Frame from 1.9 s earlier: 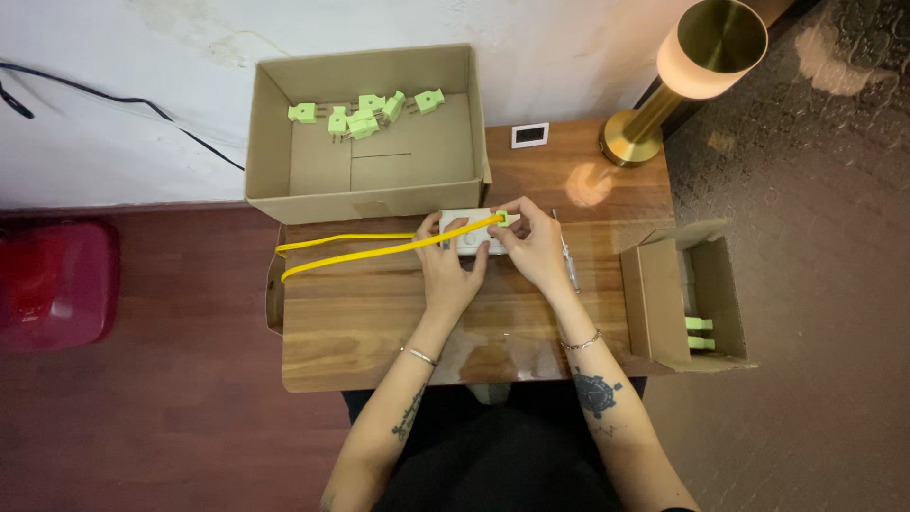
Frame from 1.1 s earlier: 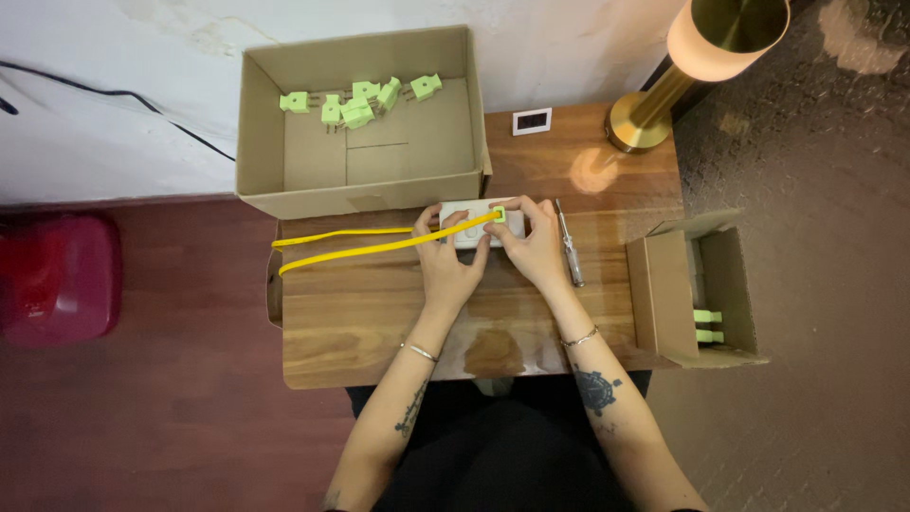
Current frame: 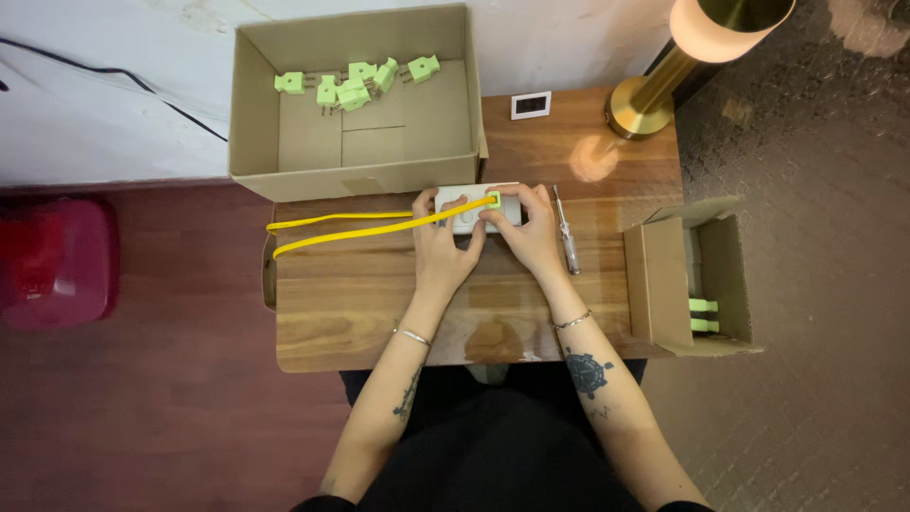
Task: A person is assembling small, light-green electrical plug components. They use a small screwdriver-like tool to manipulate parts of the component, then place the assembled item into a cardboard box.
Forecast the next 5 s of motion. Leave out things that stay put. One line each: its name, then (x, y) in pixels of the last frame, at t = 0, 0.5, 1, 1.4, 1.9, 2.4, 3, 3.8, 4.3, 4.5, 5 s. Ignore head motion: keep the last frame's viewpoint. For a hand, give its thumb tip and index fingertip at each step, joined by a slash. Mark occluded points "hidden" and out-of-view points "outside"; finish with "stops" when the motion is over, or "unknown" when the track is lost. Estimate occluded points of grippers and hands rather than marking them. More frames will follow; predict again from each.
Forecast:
left hand: (482, 222)/(464, 200) (477, 220)/(459, 202) (464, 210)/(447, 200) (466, 211)/(447, 201) (465, 212)/(450, 200) (461, 214)/(448, 201) (474, 216)/(464, 196) stops

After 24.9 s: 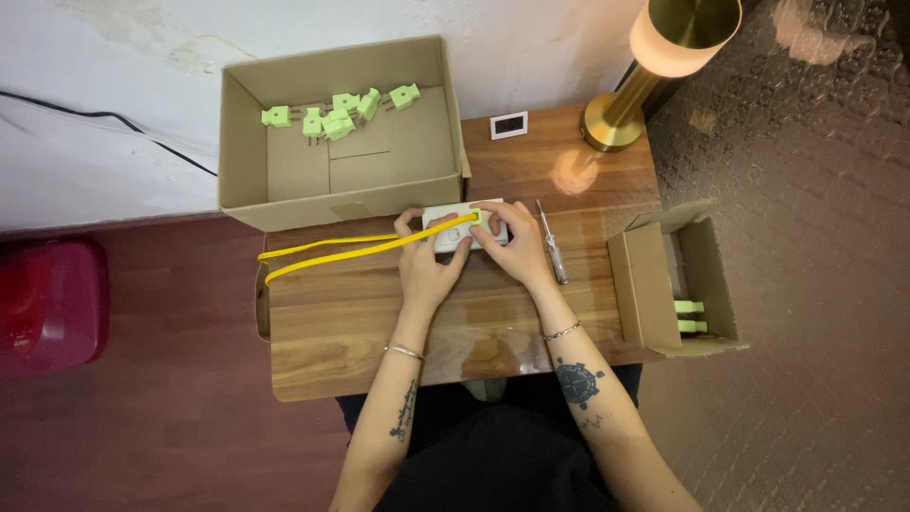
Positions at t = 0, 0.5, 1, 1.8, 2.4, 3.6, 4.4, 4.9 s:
left hand: (472, 239)/(456, 217) (472, 239)/(459, 217) (462, 233)/(449, 210) (451, 226)/(434, 208) (452, 227)/(425, 208) (457, 227)/(426, 209) (475, 239)/(453, 210) (477, 240)/(453, 208)

